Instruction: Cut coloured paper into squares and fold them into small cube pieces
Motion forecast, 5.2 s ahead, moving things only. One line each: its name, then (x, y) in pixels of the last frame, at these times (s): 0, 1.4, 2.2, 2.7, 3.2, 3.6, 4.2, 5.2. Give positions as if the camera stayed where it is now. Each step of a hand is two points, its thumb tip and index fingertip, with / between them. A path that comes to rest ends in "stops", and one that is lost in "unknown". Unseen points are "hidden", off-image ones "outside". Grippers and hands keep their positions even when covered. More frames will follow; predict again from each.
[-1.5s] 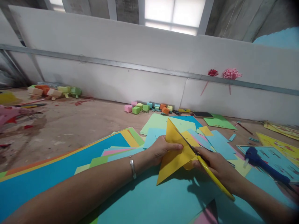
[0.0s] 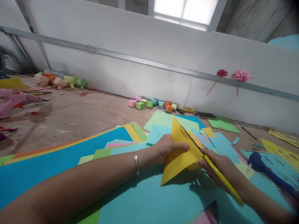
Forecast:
creased yellow paper square: (179, 154) (178, 156) (179, 156) (180, 157) (185, 163) (184, 167) (177, 153) (186, 170)
larger yellow paper sheet: (194, 148) (194, 143) (197, 145) (196, 141) (198, 141) (201, 149) (197, 148) (197, 141)
left hand: (193, 148)/(192, 141) (183, 130)/(181, 132) (185, 131)/(182, 134) (188, 133)/(183, 134) (188, 139)/(186, 136) (192, 138)/(189, 138) (181, 127)/(177, 128) (191, 142)/(189, 138)
right hand: (195, 158)/(193, 155) (197, 161)/(195, 161) (201, 171)/(193, 154) (204, 168)/(194, 150) (215, 168)/(201, 149) (217, 163)/(204, 145) unknown

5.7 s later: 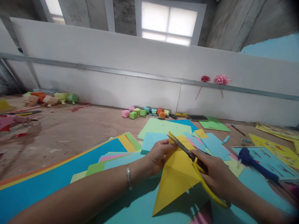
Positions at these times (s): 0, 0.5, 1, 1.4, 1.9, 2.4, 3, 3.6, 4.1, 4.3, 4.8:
scissors with yellow and red handles: (195, 160) (194, 160) (194, 160) (193, 161) (193, 162) (193, 162) (192, 164) (191, 164) (191, 163) (205, 146) (208, 133)
creased yellow paper square: (176, 175) (175, 176) (174, 175) (175, 178) (174, 179) (175, 179) (175, 181) (173, 181) (173, 181) (173, 182) (169, 182)
left hand: (181, 147)/(181, 143) (180, 147)/(181, 144) (176, 138)/(173, 140) (177, 140)/(172, 141) (177, 141)/(172, 142) (177, 141)/(171, 142) (178, 141)/(171, 144) (177, 141)/(170, 143) (178, 141)/(171, 144) (178, 142)/(173, 144) (176, 145)/(174, 143)
right hand: (194, 166)/(186, 161) (195, 168)/(187, 160) (195, 167)/(187, 161) (195, 168)/(185, 159) (195, 167)/(186, 160) (196, 168)/(186, 160) (201, 195)/(185, 155) (195, 172)/(185, 160) (191, 166)/(186, 161) (199, 147)/(198, 141) (206, 134)/(208, 132)

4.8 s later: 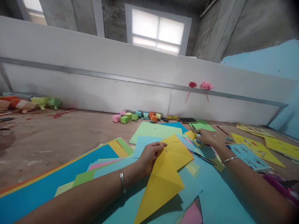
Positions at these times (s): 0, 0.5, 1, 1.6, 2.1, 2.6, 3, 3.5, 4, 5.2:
creased yellow paper square: (161, 183) (163, 179) (165, 158) (173, 142) (141, 134) (141, 136) (144, 138) (144, 137) (151, 138) (156, 142)
larger yellow paper sheet: (178, 151) (178, 151) (178, 151) (178, 151) (170, 145) (169, 141) (179, 141) (185, 145) (192, 149) (198, 148)
left hand: (167, 147)/(166, 146) (166, 145)/(163, 142) (157, 132)/(156, 132) (165, 152)/(167, 137) (139, 140)/(136, 135) (140, 142)/(137, 136) (141, 146)/(138, 136) (141, 146)/(140, 135) (145, 148)/(145, 133) (149, 146)/(151, 143)
right hand: (194, 135)/(196, 133) (171, 167)/(181, 168) (174, 152)/(181, 157) (179, 143)/(179, 150) (178, 154)/(172, 153) (177, 150)/(175, 153) (191, 148)/(189, 153) unknown

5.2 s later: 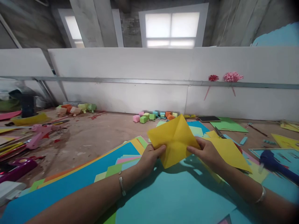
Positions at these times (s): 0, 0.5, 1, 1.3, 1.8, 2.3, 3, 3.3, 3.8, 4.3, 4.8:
creased yellow paper square: (174, 141) (195, 199) (191, 187) (189, 177) (186, 183) (186, 169) (186, 169) (186, 169) (185, 178) (184, 180) (188, 180)
left hand: (167, 145)/(169, 142) (182, 187)/(191, 181) (182, 197)/(183, 200) (175, 168)/(171, 181) (168, 176)/(172, 170) (172, 159)/(175, 160) (172, 157)/(170, 164) (173, 156)/(170, 164) (170, 164)/(170, 170) (169, 168)/(170, 173) (182, 168)/(183, 172)

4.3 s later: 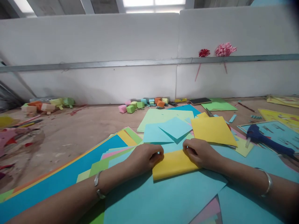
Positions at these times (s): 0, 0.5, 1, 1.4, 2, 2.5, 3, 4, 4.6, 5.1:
creased yellow paper square: (175, 164) (178, 164) (182, 163) (183, 164) (178, 166) (176, 166) (178, 165) (181, 134) (169, 152) (175, 146)
left hand: (159, 156)/(161, 159) (172, 154)/(173, 157) (180, 171)/(172, 158) (180, 175)/(172, 160) (155, 188)/(179, 160) (169, 176)/(181, 160) (170, 177)/(181, 160) (155, 116)/(174, 128) (175, 145)/(179, 132) (173, 147)/(175, 136)
right hand: (188, 149)/(187, 153) (187, 150)/(187, 154) (188, 150)/(187, 154) (188, 150)/(187, 154) (188, 149)/(186, 153) (188, 165)/(186, 170) (210, 190)/(198, 177) (190, 140)/(192, 144) (184, 150)/(184, 155) (193, 156)/(188, 158)

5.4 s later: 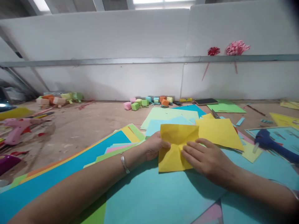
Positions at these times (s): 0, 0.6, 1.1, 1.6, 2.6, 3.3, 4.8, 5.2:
creased yellow paper square: (178, 147) (182, 138) (184, 142) (184, 151) (181, 159) (182, 159) (186, 162) (183, 161)
left hand: (173, 149)/(178, 137) (170, 124)/(174, 124) (169, 131)/(169, 130) (169, 143)/(166, 145) (161, 147)/(158, 153) (174, 149)/(175, 154) (181, 173)/(187, 157) (167, 175)/(186, 158)
right hand: (192, 152)/(186, 153) (194, 140)/(195, 143) (196, 134)/(194, 136) (195, 139)/(192, 143) (191, 146)/(190, 150) (193, 147)/(190, 152) stops

